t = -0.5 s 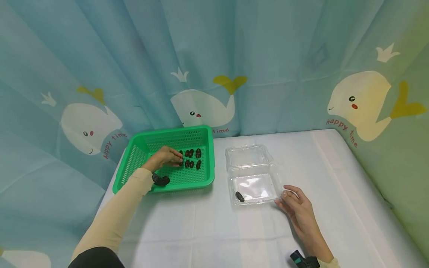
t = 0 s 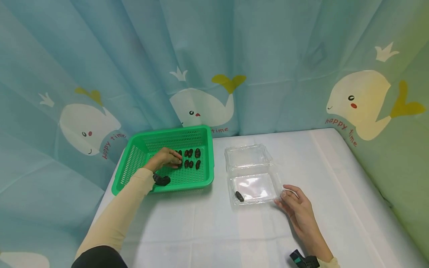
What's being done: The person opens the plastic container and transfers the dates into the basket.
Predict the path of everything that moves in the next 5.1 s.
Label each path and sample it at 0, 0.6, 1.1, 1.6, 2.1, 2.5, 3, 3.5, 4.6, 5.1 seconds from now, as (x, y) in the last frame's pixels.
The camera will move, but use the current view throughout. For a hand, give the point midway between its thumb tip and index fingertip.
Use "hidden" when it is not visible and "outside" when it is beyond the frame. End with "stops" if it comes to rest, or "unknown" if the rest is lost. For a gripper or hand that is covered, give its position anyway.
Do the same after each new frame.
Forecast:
dark brown date: (239, 197) (239, 197) (239, 197) (239, 197) (239, 197) (239, 197) (239, 197) (240, 198) (243, 197) (248, 181)
left hand: (181, 160) (180, 162) (178, 158) (189, 149) (221, 164) (241, 181) (247, 192) (243, 198) (244, 197) (249, 182)

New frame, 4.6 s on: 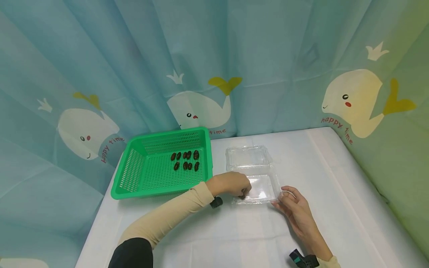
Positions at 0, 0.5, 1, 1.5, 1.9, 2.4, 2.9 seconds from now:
dark brown date: (242, 197) (246, 181) (220, 160) (198, 153) (180, 156) (170, 163) (171, 165)
left hand: (243, 196) (247, 182) (221, 159) (197, 151) (179, 153) (168, 162) (168, 163)

